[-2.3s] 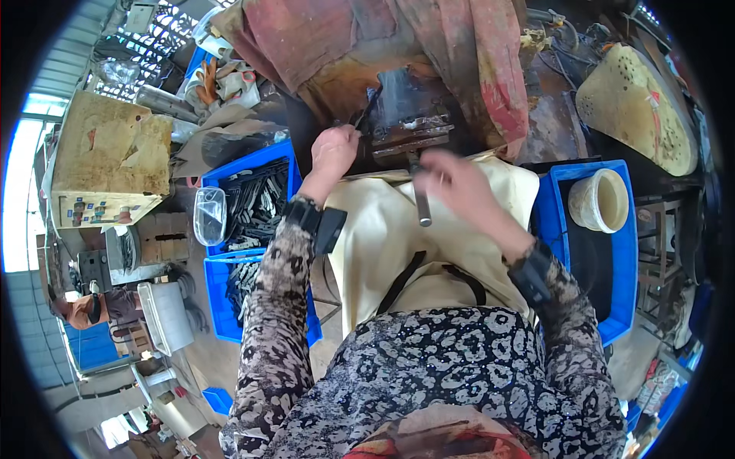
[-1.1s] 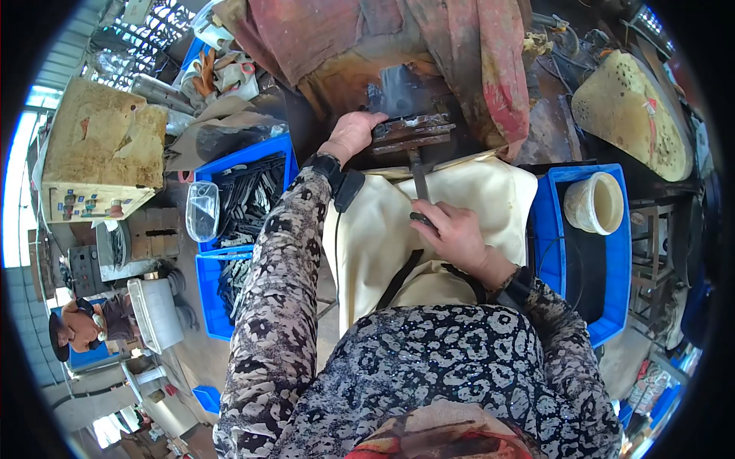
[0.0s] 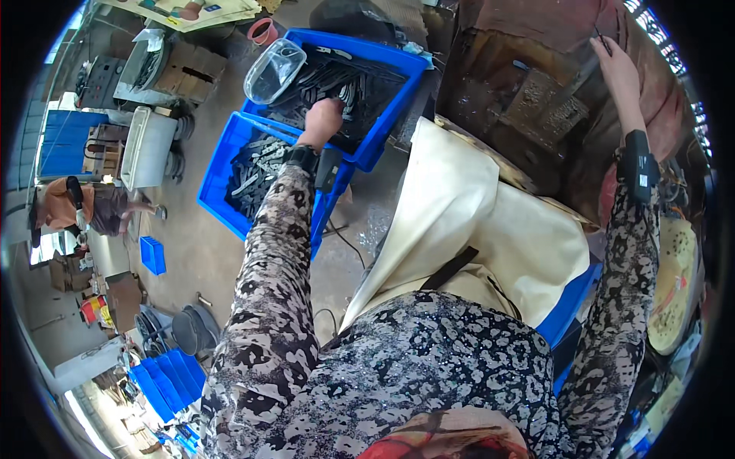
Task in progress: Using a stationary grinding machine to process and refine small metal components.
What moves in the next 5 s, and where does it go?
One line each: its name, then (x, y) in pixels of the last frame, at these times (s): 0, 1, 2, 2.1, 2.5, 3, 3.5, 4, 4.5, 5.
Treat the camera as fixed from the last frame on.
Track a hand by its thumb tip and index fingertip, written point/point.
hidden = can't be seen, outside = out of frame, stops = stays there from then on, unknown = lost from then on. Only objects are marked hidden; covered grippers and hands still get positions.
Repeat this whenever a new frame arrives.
small bunch of dark metal blades: (604, 44) (605, 97) (589, 41) (587, 38) (594, 45) (583, 168) (581, 167) (581, 166) (585, 167) (590, 146)
dark flat metal blade: hidden hidden (493, 75) (509, 83) (491, 97) stops
left hand: (338, 112)/(344, 107) (329, 67)/(333, 70) (478, 97)/(492, 72) (482, 109)/(504, 90) (469, 115)/(486, 109) (477, 110)/(481, 109) stops
right hand: (591, 37)/(600, 36) (597, 93)/(602, 92) (582, 40)/(589, 38) (581, 38)/(588, 36) (588, 45)/(598, 45) (580, 173)/(580, 180) (580, 176)/(582, 181) (578, 172)/(579, 177) (580, 171)/(582, 177) (585, 151)/(588, 158)

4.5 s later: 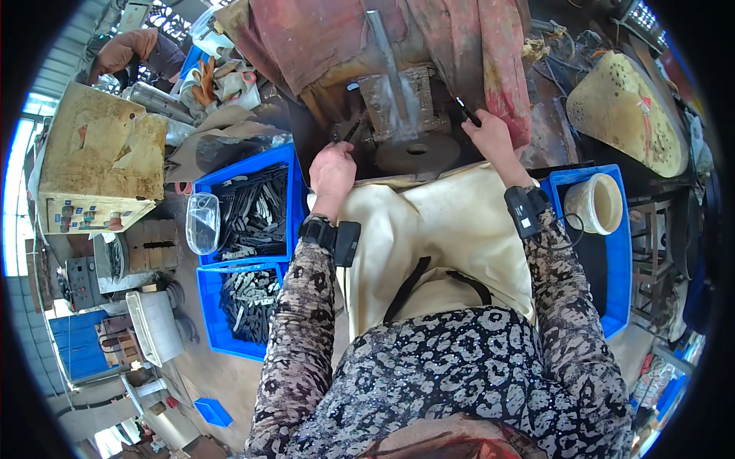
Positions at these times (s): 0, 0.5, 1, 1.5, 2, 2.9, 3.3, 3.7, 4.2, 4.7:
hinged metal grinding jig with lever handle: (397, 96) (397, 96) (397, 95) (398, 92) (393, 89) (430, 158) (429, 168) (429, 168) (417, 156) (410, 155)
small bunch of dark metal blades: (469, 112) (453, 94) (356, 3) (355, 5) (355, 5) (425, 234) (459, 150) (428, 126) (434, 228) (420, 235)
dark flat metal blade: (350, 133) (350, 135) (352, 135) (355, 137) (351, 138) (362, 123) (385, 125) (388, 131) (386, 122) (391, 132)
left hand: (344, 153)/(349, 150) (343, 155)/(349, 151) (346, 154)/(352, 150) (348, 158)/(354, 154) (346, 160)/(352, 155) (359, 139)/(359, 137) (368, 144)/(363, 146) (390, 161)/(395, 148) (363, 134)/(374, 121) (368, 140)/(386, 130)
right hand: (467, 120)/(475, 122) (451, 103)/(462, 105) (358, 14)/(369, 8) (360, 16)/(370, 13) (355, 14)/(367, 12) (434, 230)/(431, 220) (445, 172)/(444, 170) (423, 116)/(417, 114) (427, 240)/(425, 218) (431, 240)/(422, 219)

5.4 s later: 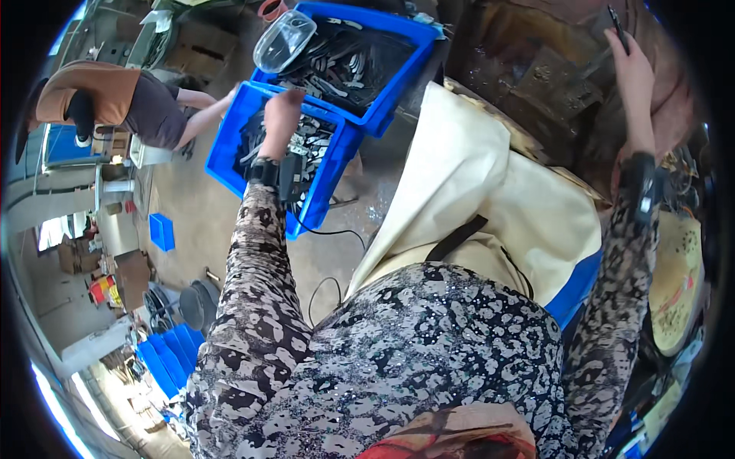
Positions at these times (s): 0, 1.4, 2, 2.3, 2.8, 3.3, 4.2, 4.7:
hinged metal grinding jig with lever handle: (560, 83) (573, 85) (573, 85) (573, 85) (573, 85) (573, 85) (544, 90) (560, 98)
small bunch of dark metal blades: (619, 31) (631, 196) (618, 166) (613, 153) (596, 133) (594, 105) outside outside
left hand: (302, 98)/(306, 94) (362, 97)/(361, 99) (347, 79)/(344, 78) (405, 47)/(424, 13) (483, 83)/(500, 73) (483, 84)/(494, 77) stops
right hand: (607, 33)/(614, 29) (622, 196)/(626, 187) (608, 168)/(611, 161) (601, 151)/(598, 140) (587, 140)/(587, 126) (586, 108)/(588, 112) (596, 13)/(593, 14) (591, 10)/(592, 14)

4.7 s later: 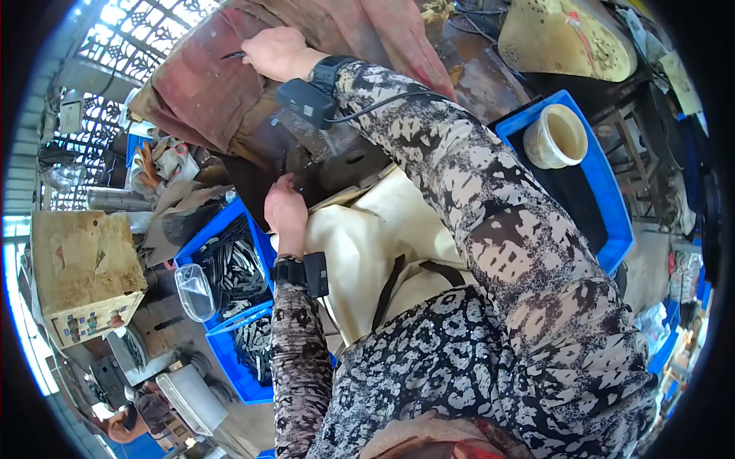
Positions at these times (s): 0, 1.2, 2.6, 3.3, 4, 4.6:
hinged metal grinding jig with lever handle: (318, 133) (312, 122) (318, 118) (350, 161) (359, 183) (349, 165)
small bunch of dark metal blades: (234, 55) (236, 57) (243, 51) (372, 236) (354, 142) (384, 227)
dark flat metal blade: (284, 164) (285, 165) (286, 166) (299, 150) (317, 148) (326, 145)
left hand: (288, 189)/(291, 176) (290, 192)/(293, 178) (291, 189)/(293, 175) (301, 170)/(302, 170) (326, 174)/(323, 171) (305, 164)/(317, 146)
right hand: (247, 63)/(254, 59) (246, 63)/(258, 56) (252, 62)/(260, 56) (386, 236)/(374, 224) (339, 130)/(338, 135) (382, 240)/(372, 218)

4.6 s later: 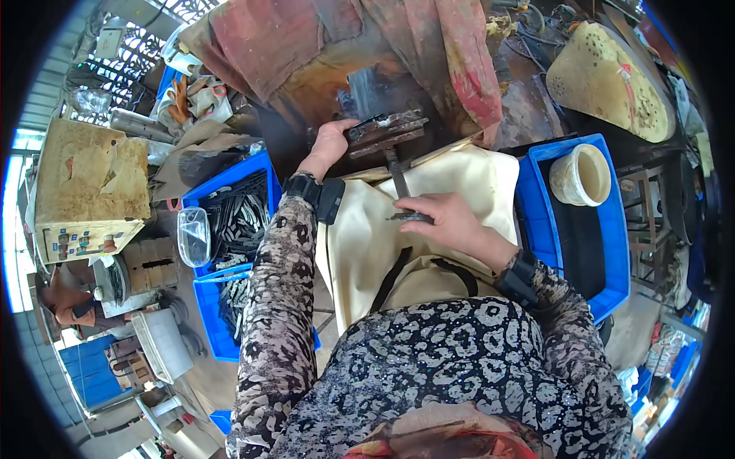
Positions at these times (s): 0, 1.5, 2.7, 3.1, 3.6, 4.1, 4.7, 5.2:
hinged metal grinding jig with lever handle: (389, 146) (361, 86) stops
small bunch of dark metal blades: (411, 217) (323, 1) (389, 142) (374, 135) (371, 135) (432, 95) (426, 104) (431, 105)
left hand: (340, 135)/(357, 121) (324, 147)/(326, 143) (366, 132)/(367, 135) (368, 133)/(369, 136) (369, 146)/(377, 138) (235, 220)/(237, 213) (265, 228)/(265, 229) (257, 226)/(259, 230)
right hand: (405, 229)/(401, 205) (316, 17)/(331, 14) (389, 139)/(382, 140) (382, 135)/(374, 127) (377, 145)/(374, 128) (424, 107)/(432, 108) (425, 112)/(436, 106) (428, 113)/(439, 104)

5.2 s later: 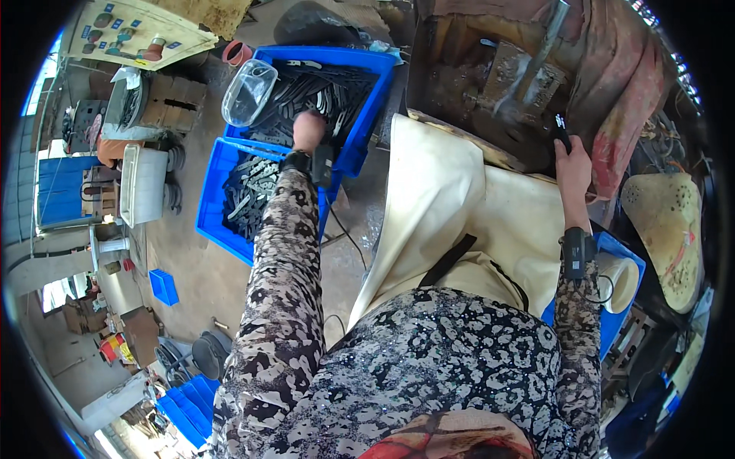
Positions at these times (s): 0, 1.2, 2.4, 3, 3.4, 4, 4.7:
small bunch of dark metal blades: (563, 134) (558, 127) (555, 128) (556, 128) (587, 48) outside hidden
dark flat metal blade: hidden hidden hidden hidden (481, 62) (464, 56) hidden
left hand: (318, 120)/(316, 125) (638, 422)/(647, 391) unknown
right hand: (558, 138)/(567, 138) (556, 134)/(562, 134) (554, 135)/(562, 134) (556, 136)/(564, 137) (577, 51)/(582, 59) outside/(553, 5) unknown

